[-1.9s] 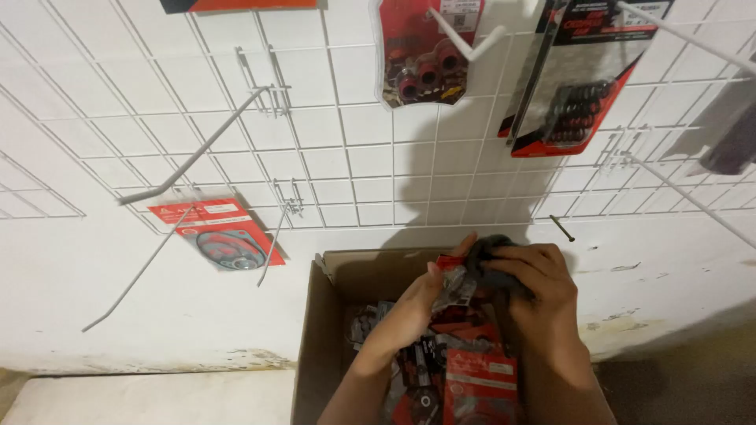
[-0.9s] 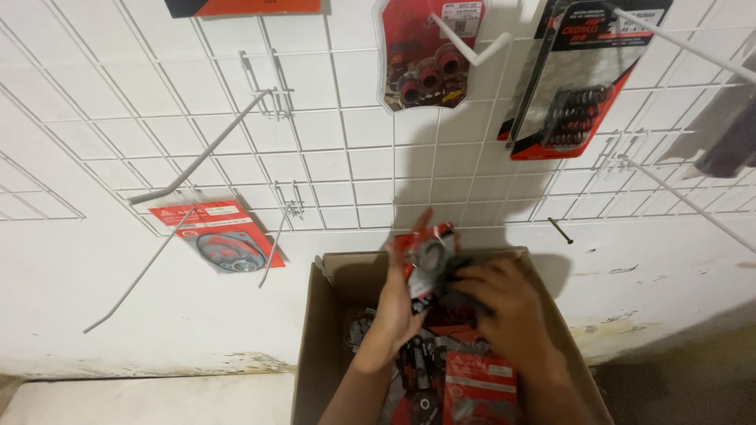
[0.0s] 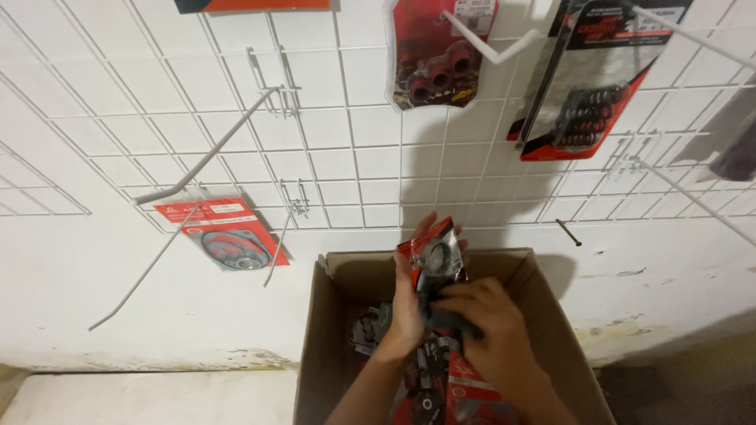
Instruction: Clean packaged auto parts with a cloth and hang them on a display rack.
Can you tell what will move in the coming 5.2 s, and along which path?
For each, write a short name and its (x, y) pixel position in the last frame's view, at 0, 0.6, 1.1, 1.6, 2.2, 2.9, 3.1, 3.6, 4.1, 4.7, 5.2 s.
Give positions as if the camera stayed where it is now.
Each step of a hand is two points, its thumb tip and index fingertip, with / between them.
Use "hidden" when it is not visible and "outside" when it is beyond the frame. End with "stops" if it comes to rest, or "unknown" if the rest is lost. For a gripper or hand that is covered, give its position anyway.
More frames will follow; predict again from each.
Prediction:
dark gray cloth: (444, 314) (485, 333) (465, 309) (516, 280) (485, 291) (458, 324) (440, 340) (448, 302) (477, 294) (431, 314) (465, 298)
carded metal ring package: (435, 260) (458, 271) (442, 273) (435, 259) (457, 289) (445, 281) (427, 272) (428, 292) (441, 305) (460, 287) (433, 293)
left hand: (396, 253)/(435, 214) (430, 281)/(478, 244) (438, 261)/(447, 215) (436, 257)/(434, 207) (451, 265)/(471, 249) (401, 273)/(399, 285) (418, 262)/(410, 262) (445, 279)/(450, 250) (452, 270)/(470, 262) (451, 304)/(463, 265) (453, 271)/(470, 273)
right hand: (465, 333)/(439, 307) (489, 320)/(473, 287) (443, 319)/(464, 264) (510, 266)/(523, 236) (490, 296)/(491, 265) (462, 321)/(453, 291) (462, 321)/(454, 290) (465, 321)/(452, 284) (487, 293)/(486, 262) (435, 340)/(422, 311) (471, 303)/(465, 273)

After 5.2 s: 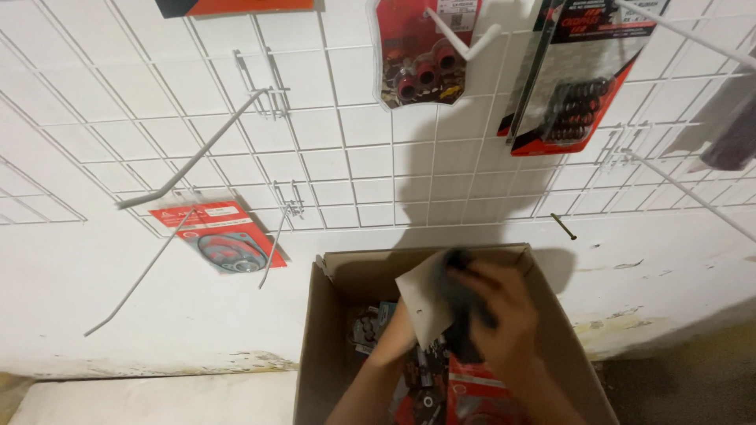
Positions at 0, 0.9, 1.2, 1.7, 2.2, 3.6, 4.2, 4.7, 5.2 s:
dark gray cloth: (462, 300) (419, 305) (446, 286) (411, 316) (412, 323) (459, 309) (466, 306) (465, 319) (474, 320)
carded metal ring package: (430, 295) (405, 278) (395, 280) (389, 270) (402, 273) (426, 291) (434, 296) (422, 288) (418, 287)
left hand: (450, 273)/(467, 274) (402, 300)/(412, 301) (398, 303)/(407, 303) (392, 303)/(399, 304) (436, 265)/(442, 268) (433, 286)/(435, 252) (406, 311)/(414, 284) (400, 320)/(410, 297) (400, 314)/(412, 294)
right hand: (468, 304)/(461, 274) (436, 333)/(415, 304) (454, 307)/(440, 276) (418, 330)/(403, 311) (437, 351)/(404, 322) (469, 319)/(450, 287) (467, 321)/(457, 288) (468, 339)/(448, 313) (479, 337)/(461, 316)

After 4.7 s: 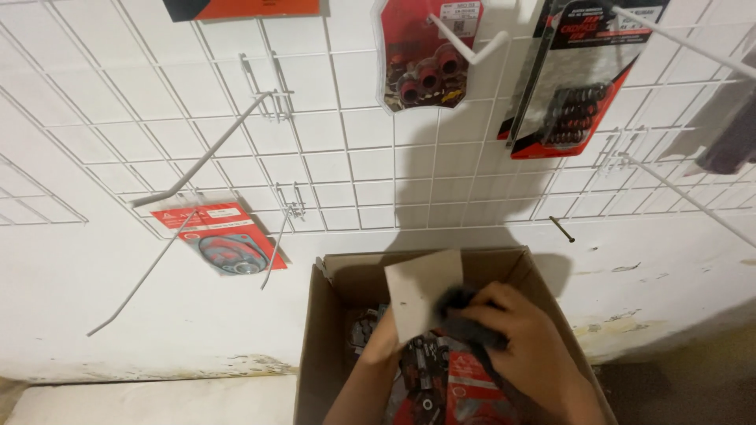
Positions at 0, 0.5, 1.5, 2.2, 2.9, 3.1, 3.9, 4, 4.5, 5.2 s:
dark gray cloth: (468, 323) (477, 325) (486, 297) (483, 301) (432, 320) (464, 303) (423, 329) (423, 327) (473, 293) (465, 315)
carded metal ring package: (424, 293) (420, 291) (445, 306) (445, 310) (429, 289) (423, 297) (406, 278) (405, 277) (420, 294) (439, 302)
left hand: (402, 324)/(412, 301) (402, 319)/(414, 299) (446, 273)/(464, 259) (452, 279)/(467, 266) (457, 280)/(474, 269) (449, 279)/(466, 269) (408, 321)/(423, 308) (407, 323)/(421, 311) (452, 277)/(467, 263) (448, 274)/(469, 267)
right hand: (471, 343)/(452, 318) (482, 341)/(464, 320) (488, 297)/(485, 270) (490, 303)/(485, 276) (447, 343)/(427, 314) (480, 326)/(462, 293) (430, 354)/(420, 330) (439, 348)/(417, 324) (479, 308)/(466, 278) (482, 323)/(469, 292)

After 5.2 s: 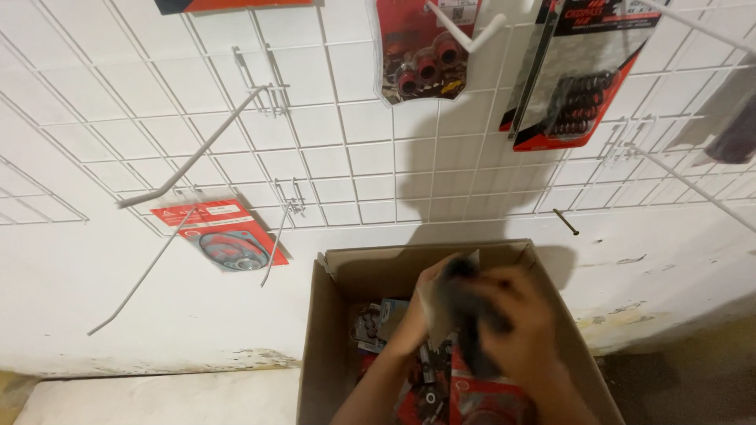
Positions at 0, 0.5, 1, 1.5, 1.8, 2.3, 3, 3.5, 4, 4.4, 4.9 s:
dark gray cloth: (465, 307) (467, 314) (487, 289) (499, 271) (473, 288) (487, 284) (471, 276) (470, 279) (464, 306) (476, 323) (478, 314)
carded metal ring package: (439, 295) (423, 292) (446, 252) (457, 272) (501, 263) (471, 255) (434, 245) (437, 247) (437, 246) (469, 258) (463, 259)
left hand: (449, 267)/(470, 260) (439, 246)/(454, 236) (444, 266)/(435, 238) (451, 294)/(463, 277) (460, 317)/(479, 286) (461, 314)/(482, 259) (426, 254)/(429, 229) (430, 255)/(434, 239) (405, 249)/(423, 214) (429, 268)/(463, 243) (449, 269)/(476, 247)
right hand: (483, 315)/(469, 285) (463, 307)/(460, 279) (470, 290)/(510, 255) (505, 289)/(499, 265) (470, 314)/(463, 288) (486, 306)/(480, 282) (468, 296)/(461, 272) (473, 299)/(467, 275) (459, 312)/(453, 284) (467, 321)/(459, 299) (475, 310)/(468, 276)

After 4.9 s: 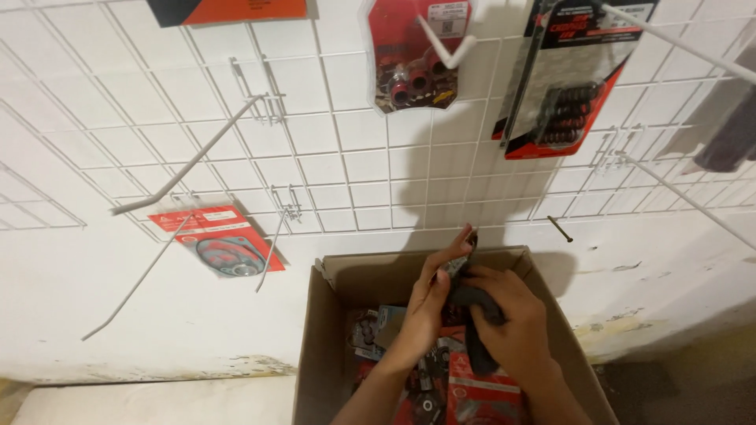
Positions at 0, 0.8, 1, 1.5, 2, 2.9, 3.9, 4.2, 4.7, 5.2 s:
dark gray cloth: (476, 316) (474, 369) (420, 392) (420, 392) (420, 392) (420, 392) (420, 392) (420, 392) (420, 392) (454, 396)
carded metal ring package: (461, 262) (417, 253) (419, 257) (404, 258) (255, 231) (250, 183) (296, 119) (298, 127) stops
left hand: (446, 271)/(473, 250) (383, 239)/(412, 219) (385, 249)/(403, 224) (339, 261)/(343, 229) (142, 238)/(131, 219) (151, 167)/(166, 165) (247, 108)/(228, 101) (257, 128)/(232, 121) (398, 354)/(400, 329) (410, 354)/(405, 342)
right hand: (473, 312)/(466, 279) (454, 351)/(444, 334) (441, 329)/(433, 315) (433, 276)/(427, 244) (250, 231)/(230, 196) (247, 154)/(255, 137) (306, 112)/(314, 75) (321, 130)/(326, 109) (401, 354)/(413, 326) (429, 363)/(424, 334)

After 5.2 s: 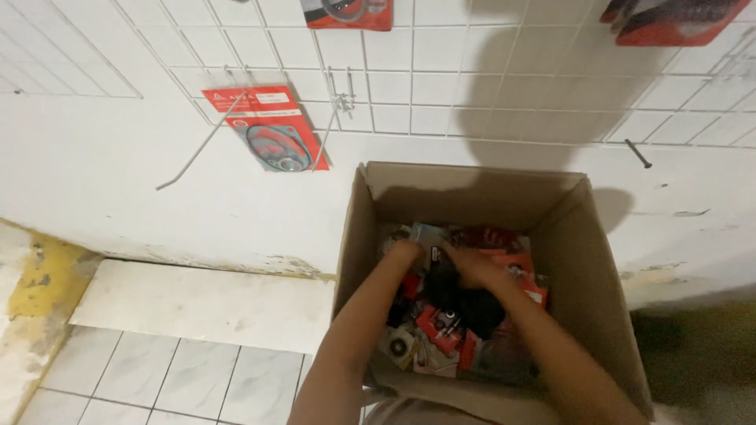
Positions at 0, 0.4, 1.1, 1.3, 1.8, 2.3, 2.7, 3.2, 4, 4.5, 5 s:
dark gray cloth: (465, 301) (514, 255) (635, 143) (602, 118) (575, 133) (618, 105) (638, 96) (618, 109) (603, 108) (588, 109) (629, 106)
black and red carded part package: (405, 300) (400, 277) (538, 118) (501, 125) (496, 135) (510, 166) (510, 167) (503, 177) (489, 192) (484, 195) (511, 189)
left hand: (426, 266)/(423, 256) (399, 261)/(398, 256) (502, 163)/(521, 125) (478, 163)/(489, 116) (490, 127)/(492, 122) (485, 151)/(508, 155) (481, 145)/(508, 139) (481, 161)/(513, 146) (468, 162)/(497, 162) (459, 158)/(496, 161) (474, 161)/(519, 169)
right hand: (445, 274)/(443, 249) (496, 242)/(465, 215) (519, 176)/(551, 123) (491, 172)/(529, 127) (522, 177)/(516, 146) (567, 149)/(565, 126) (562, 157)/(556, 134) (538, 188)/(537, 152) (527, 191)/(509, 165) (512, 202)/(497, 174) (551, 183)/(543, 154)

